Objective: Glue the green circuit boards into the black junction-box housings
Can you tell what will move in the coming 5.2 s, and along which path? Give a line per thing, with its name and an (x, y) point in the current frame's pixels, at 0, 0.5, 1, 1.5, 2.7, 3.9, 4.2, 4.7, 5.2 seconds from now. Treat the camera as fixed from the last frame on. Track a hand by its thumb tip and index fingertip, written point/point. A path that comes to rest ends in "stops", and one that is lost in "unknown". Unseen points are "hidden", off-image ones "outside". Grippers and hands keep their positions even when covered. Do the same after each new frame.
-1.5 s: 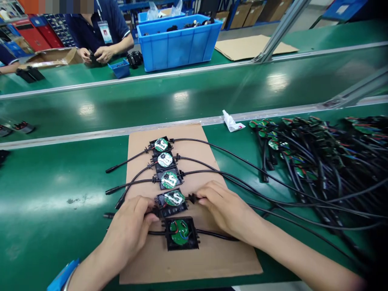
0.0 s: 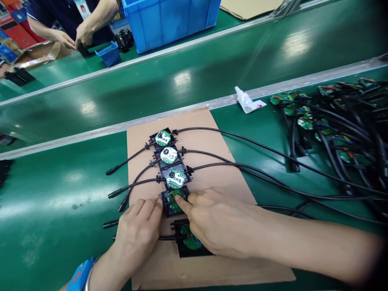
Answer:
wired green circuit board in black housing: (175, 202) (178, 199) (181, 200) (181, 196) (180, 211) stops
left hand: (158, 208)/(162, 207) (172, 217)/(181, 211) (171, 215)/(183, 210) (171, 222)/(189, 199) (154, 186)/(158, 191) (160, 175)/(160, 187) (159, 178)/(156, 187) (169, 189)/(179, 189) (168, 189)/(182, 185)
right hand: (190, 218)/(180, 204) (209, 214)/(199, 209) (197, 193)/(206, 208) (201, 199)/(203, 204) (200, 187)/(203, 195) (189, 187)/(182, 181) (189, 188)/(186, 184) (201, 183)/(195, 183) (194, 168)/(197, 180)

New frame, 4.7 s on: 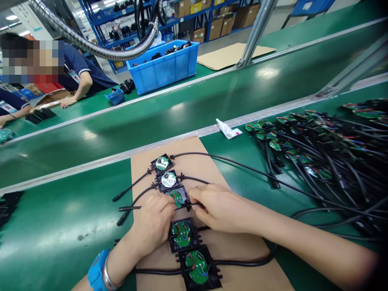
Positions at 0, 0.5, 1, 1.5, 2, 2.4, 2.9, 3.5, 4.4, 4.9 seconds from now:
wired green circuit board in black housing: (177, 198) (178, 197) (180, 194) (180, 196) (176, 202) (168, 200) (175, 205) stops
left hand: (170, 212)/(179, 212) (169, 212)/(182, 207) (172, 215)/(185, 199) (177, 217)/(184, 193) (158, 207)/(165, 202) (162, 206)/(165, 208) (150, 188)/(150, 188) (154, 184)/(156, 186) (155, 187)/(156, 189) (152, 191)/(158, 196)
right hand: (198, 204)/(193, 204) (190, 190)/(195, 201) (193, 199)/(198, 205) (192, 194)/(191, 196) (191, 198)/(189, 200) (164, 222)/(171, 218) (190, 181)/(187, 176) (186, 185)/(178, 186) (181, 188)/(171, 186) (184, 190)/(169, 186)

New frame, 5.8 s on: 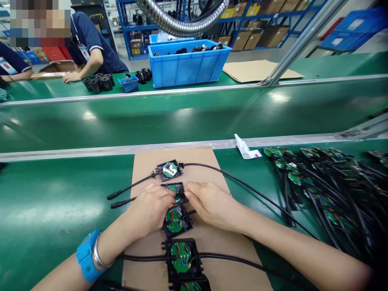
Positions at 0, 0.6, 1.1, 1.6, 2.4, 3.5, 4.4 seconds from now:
left hand: (169, 203)/(176, 205) (168, 204)/(181, 196) (168, 205)/(181, 191) (169, 205)/(183, 191) (156, 178)/(157, 171) (163, 171)/(160, 168) (152, 172)/(156, 171)
right hand: (190, 192)/(191, 200) (192, 195)/(200, 201) (190, 194)/(186, 192) (190, 191)/(187, 189) (193, 167)/(189, 164) (185, 169)/(186, 172) (179, 179)/(175, 180)

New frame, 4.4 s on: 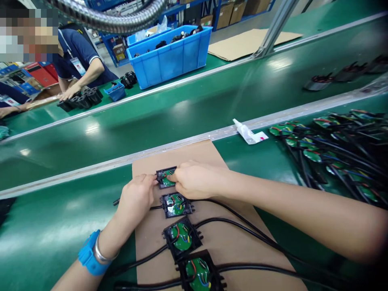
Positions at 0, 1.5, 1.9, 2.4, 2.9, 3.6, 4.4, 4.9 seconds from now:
wired green circuit board in black housing: (167, 178) (170, 178) (170, 179) (172, 177) (174, 178) (153, 178) (164, 183) hidden
bunch of black junction boxes with cables: hidden hidden hidden hidden hidden hidden (193, 240) (164, 178)
left hand: (150, 181)/(155, 179) (165, 187)/(171, 188) (164, 188)/(171, 188) (165, 191)/(175, 182) (165, 191)/(176, 177) (150, 181)/(153, 182) outside (146, 220)/(144, 191)
right hand: (179, 184)/(176, 185) (187, 180)/(192, 189) (184, 175)/(185, 179) (185, 177)/(183, 180) (184, 174)/(179, 176) (153, 196)/(155, 181) outside/(240, 282) (210, 204)/(195, 171)

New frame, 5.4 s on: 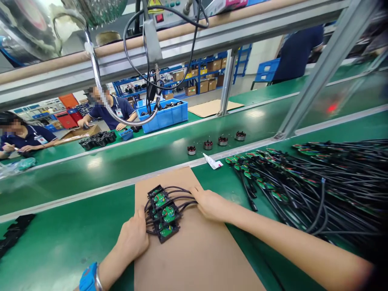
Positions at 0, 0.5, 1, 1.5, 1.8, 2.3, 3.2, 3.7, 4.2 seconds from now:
bunch of black junction boxes with cables: (164, 213) (130, 166) (132, 156) stops
row of empty black housings: (13, 233) (13, 233) (13, 233) (13, 233) (13, 233) (13, 233) (2, 270) (149, 250) (175, 253)
single black plastic housing: hidden hidden hidden hidden hidden outside outside outside (106, 220)
left hand: (140, 231)/(146, 212) (118, 170)/(116, 167) (79, 204)/(76, 193) unknown

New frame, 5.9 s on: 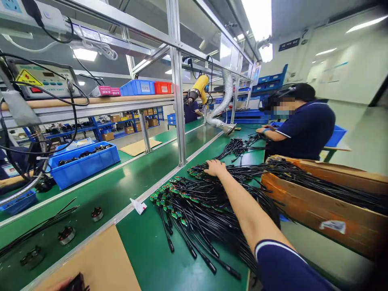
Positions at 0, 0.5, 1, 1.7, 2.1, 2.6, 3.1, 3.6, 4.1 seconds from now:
bunch of green circuit boards with cables: (200, 171) (235, 148) outside outside outside outside outside outside outside
right hand: (198, 165)/(199, 160) (231, 156)/(232, 157) outside/(196, 256) (131, 234)/(127, 217) (65, 221)/(82, 225) (12, 260)/(29, 273) (154, 225)/(164, 219) outside (90, 262)/(91, 268)

